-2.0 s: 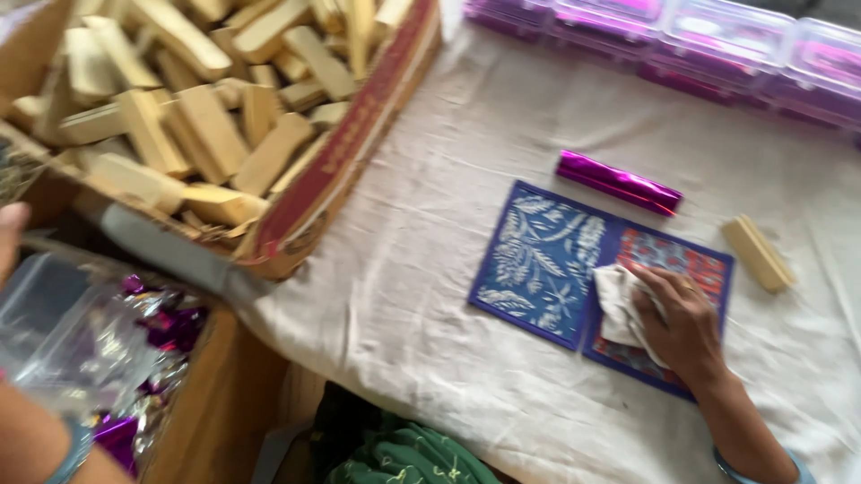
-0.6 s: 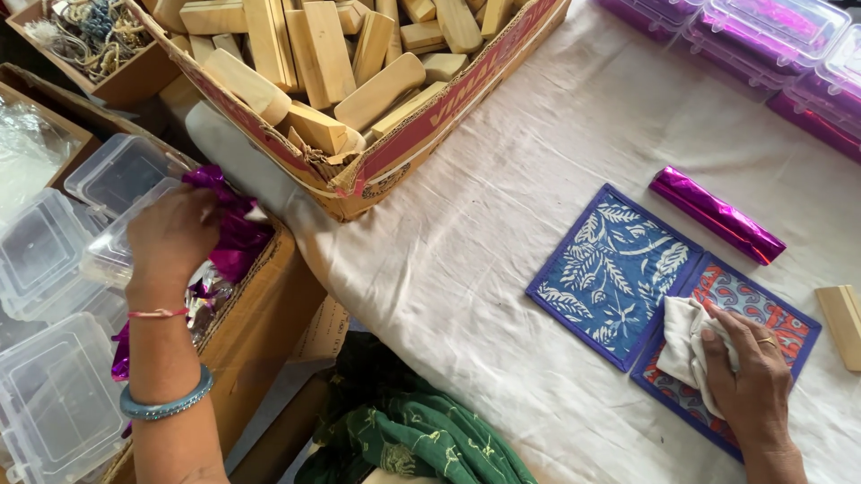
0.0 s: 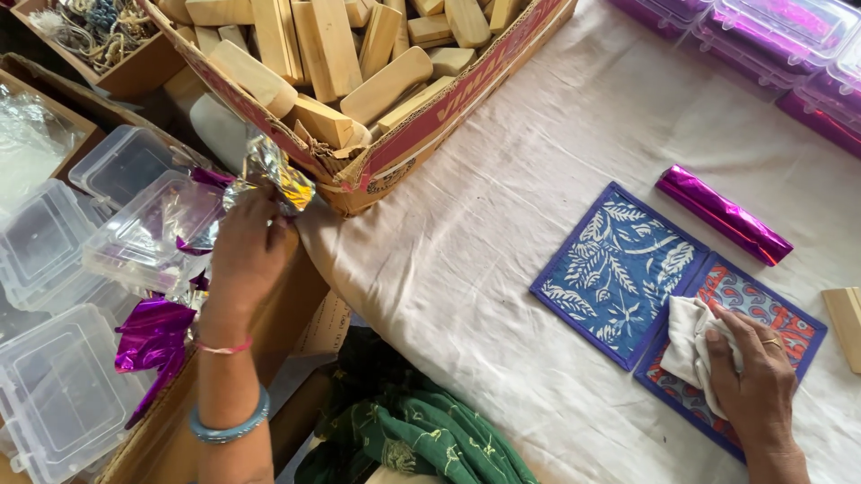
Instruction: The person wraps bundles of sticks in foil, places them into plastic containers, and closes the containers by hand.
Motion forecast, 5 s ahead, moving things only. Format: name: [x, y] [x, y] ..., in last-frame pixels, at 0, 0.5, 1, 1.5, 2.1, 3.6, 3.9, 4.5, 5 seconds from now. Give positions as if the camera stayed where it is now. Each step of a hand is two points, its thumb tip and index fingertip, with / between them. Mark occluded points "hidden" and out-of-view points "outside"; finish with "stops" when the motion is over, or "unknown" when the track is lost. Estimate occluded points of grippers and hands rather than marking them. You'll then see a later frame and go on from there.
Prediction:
white cloth rag: [691, 344] [682, 329] [756, 367] [756, 367] [756, 367] [756, 367] [756, 367] [756, 367] outside
magenta and silver foil sheet: [280, 175] [312, 214] [557, 265] [597, 309] [568, 343] [579, 329] [670, 347] [683, 322] [674, 304]
magenta and silver foil sheet: [250, 186] [255, 231] [497, 279] [499, 260] [427, 239] [233, 247] hidden hidden hidden
left hand: [279, 218]/[274, 208] [303, 245]/[301, 232] [559, 308]/[560, 277] [515, 289]/[513, 272] [434, 269]/[429, 237] [429, 292]/[429, 273] [669, 330]/[671, 254] [650, 285]/[668, 280] [644, 272]/[653, 270]
right hand: [711, 332]/[720, 314] [645, 329]/[681, 282] [544, 300]/[562, 255] [610, 299]/[624, 256] [585, 341]/[572, 300] [600, 323]/[602, 277] [679, 314]/[736, 271] [731, 340]/[788, 308] outside

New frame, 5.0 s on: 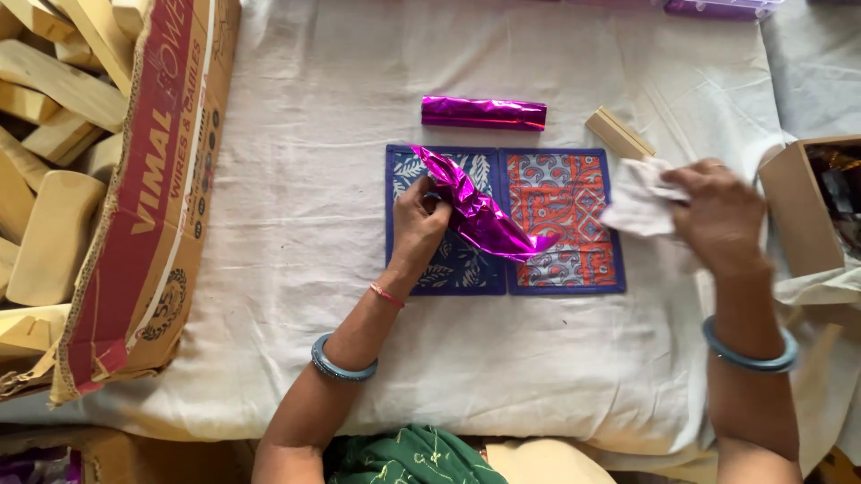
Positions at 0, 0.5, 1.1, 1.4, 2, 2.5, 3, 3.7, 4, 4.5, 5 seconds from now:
white cloth rag: [646, 199] [714, 225] stops
magenta and silver foil sheet: [478, 212] [462, 198] [495, 212] [487, 213] [474, 247] [464, 260] [475, 249] [518, 224] [520, 223] [513, 223] [516, 233]
left hand: [445, 198]/[451, 191] [445, 197]/[449, 181] [432, 176]/[436, 178] [428, 177]/[430, 184] [439, 181]/[436, 188] [449, 189]/[437, 186] [456, 177]/[446, 177] [482, 175]/[479, 153] [542, 220]/[542, 179] [549, 238]/[542, 184] [550, 244]/[550, 192]
right hand: [658, 205]/[657, 182] [466, 276]/[462, 228] [549, 192]/[549, 187] [535, 230]/[534, 193] [518, 245]/[487, 216] [478, 274]/[467, 243] [509, 239]/[486, 226] [540, 219]/[552, 181] [542, 219]/[553, 183] [549, 211]/[547, 184] [580, 181]/[594, 154]

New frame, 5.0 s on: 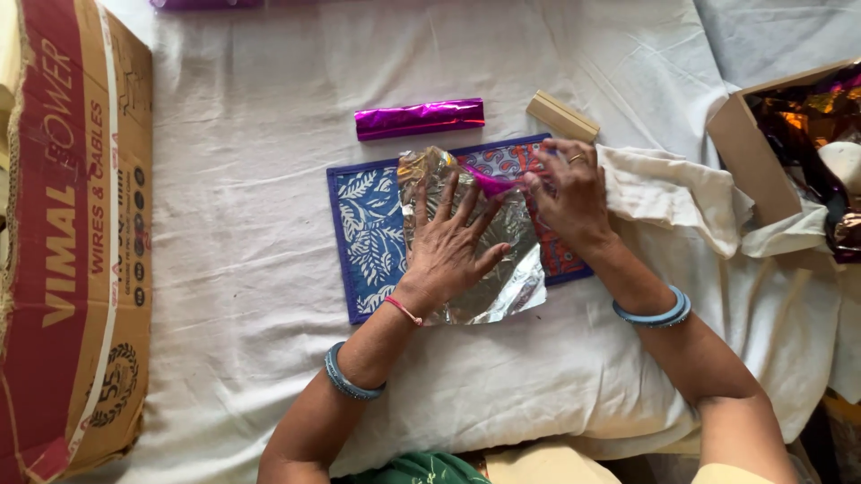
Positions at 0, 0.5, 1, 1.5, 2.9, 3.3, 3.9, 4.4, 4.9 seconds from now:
bundle of flat wooden sticks: [562, 118] [563, 122] [466, 212] [459, 212] [431, 256] [444, 214] [469, 179] [463, 194] [463, 190]
left hand: [507, 246]/[500, 193] [510, 247]/[503, 196] [504, 255]/[501, 208] [504, 250]/[492, 204] [503, 270]/[509, 204] [509, 256]/[501, 203] [507, 250]/[485, 204] [436, 203]/[429, 167] [440, 202]/[431, 169]
right hand: [528, 178]/[538, 149] [564, 138]/[576, 119] [489, 228]/[494, 201] [473, 222]/[464, 199] [462, 262]/[449, 235] [459, 229]/[451, 196] [488, 191]/[485, 163] [485, 200]/[477, 175] [481, 193]/[478, 166]

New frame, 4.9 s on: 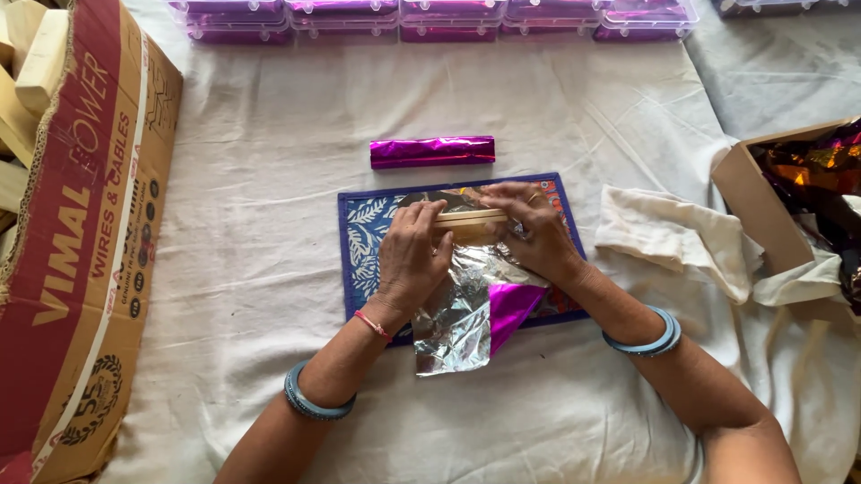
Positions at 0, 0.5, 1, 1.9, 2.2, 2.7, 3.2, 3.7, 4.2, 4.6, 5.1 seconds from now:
magenta and silver foil sheet: [471, 285] [469, 281] [471, 281] [464, 269] [468, 275] [462, 282] [462, 296] [480, 281] [483, 281] [473, 288] [478, 290]
left hand: [448, 235]/[440, 203] [453, 237]/[452, 214] [444, 242]/[454, 216] [442, 243]/[454, 219] [443, 242]/[454, 218] [443, 226]/[440, 188] [447, 239]/[451, 197] [442, 220]/[443, 203] [454, 230]/[448, 205] [464, 243]/[462, 212] [469, 240]/[459, 209]
right hand: [489, 228]/[486, 201] [490, 219]/[499, 180] [494, 212]/[500, 188] [494, 207]/[497, 196] [507, 199]/[508, 199] [518, 215]/[506, 208] [517, 221]/[510, 218] [491, 233]/[495, 203] [497, 217]/[493, 202] [506, 211]/[505, 204] [508, 209]/[508, 203]

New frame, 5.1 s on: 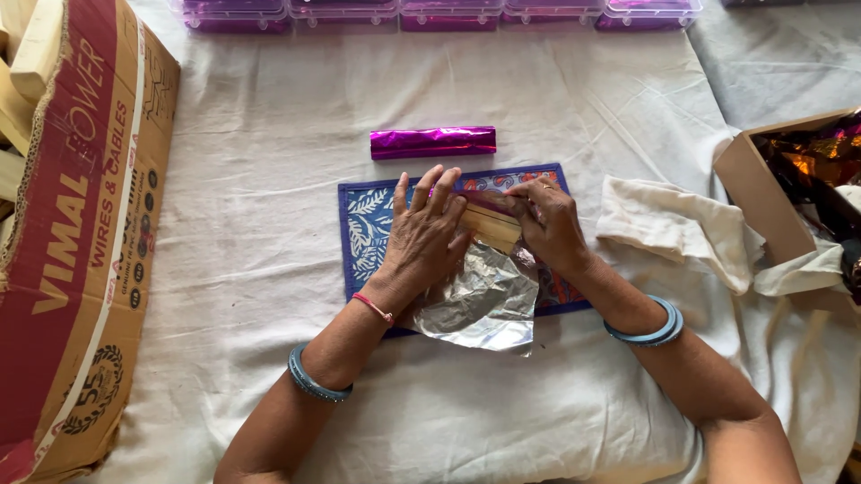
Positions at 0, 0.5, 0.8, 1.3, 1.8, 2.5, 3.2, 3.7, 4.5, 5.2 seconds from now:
magenta and silver foil sheet: [479, 282] [473, 283] [472, 287] [470, 281] [472, 276] [479, 276] [482, 275] [481, 274] [474, 264] [472, 265]
left hand: [470, 232]/[460, 201] [458, 227]/[447, 191] [449, 223]/[460, 174] [443, 219]/[448, 210] [438, 220]/[443, 223] [459, 210]/[444, 204] [467, 234]/[458, 209] [466, 234]/[458, 209] [468, 231]/[467, 190] [460, 232]/[461, 196]
right hand: [510, 201]/[509, 195] [517, 215]/[513, 214] [509, 229]/[506, 228] [506, 236]/[504, 219] [507, 244]/[511, 237] [510, 225]/[515, 206] [557, 203]/[556, 193] [523, 226]/[518, 198] [506, 234]/[508, 206] [510, 228]/[510, 199]

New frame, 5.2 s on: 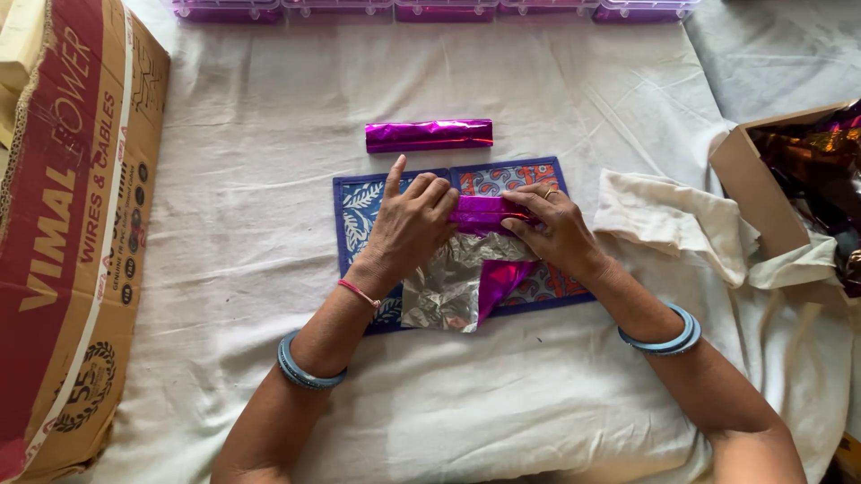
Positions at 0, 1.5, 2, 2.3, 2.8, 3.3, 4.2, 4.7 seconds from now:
magenta and silver foil sheet: [467, 261] [467, 247] [466, 248] [458, 235] [471, 213] [467, 210] [461, 205] [457, 209]
bundle of flat wooden sticks: [478, 214] [472, 227] [467, 231] [466, 220] [482, 205] [478, 199] [475, 196] [470, 200]
left hand: [455, 228]/[456, 192] [436, 237]/[449, 208] [424, 225]/[431, 206] [389, 195]/[397, 187] [504, 287]/[491, 247] [527, 328]/[525, 289] [520, 326]/[531, 286] [520, 326]/[530, 287]
right hand: [505, 223]/[505, 194] [497, 241]/[499, 229] [491, 248]/[493, 217] [494, 239]/[497, 212] [505, 229]/[510, 204] [501, 226]/[512, 203] [497, 224]/[506, 204] [496, 229]/[503, 208]

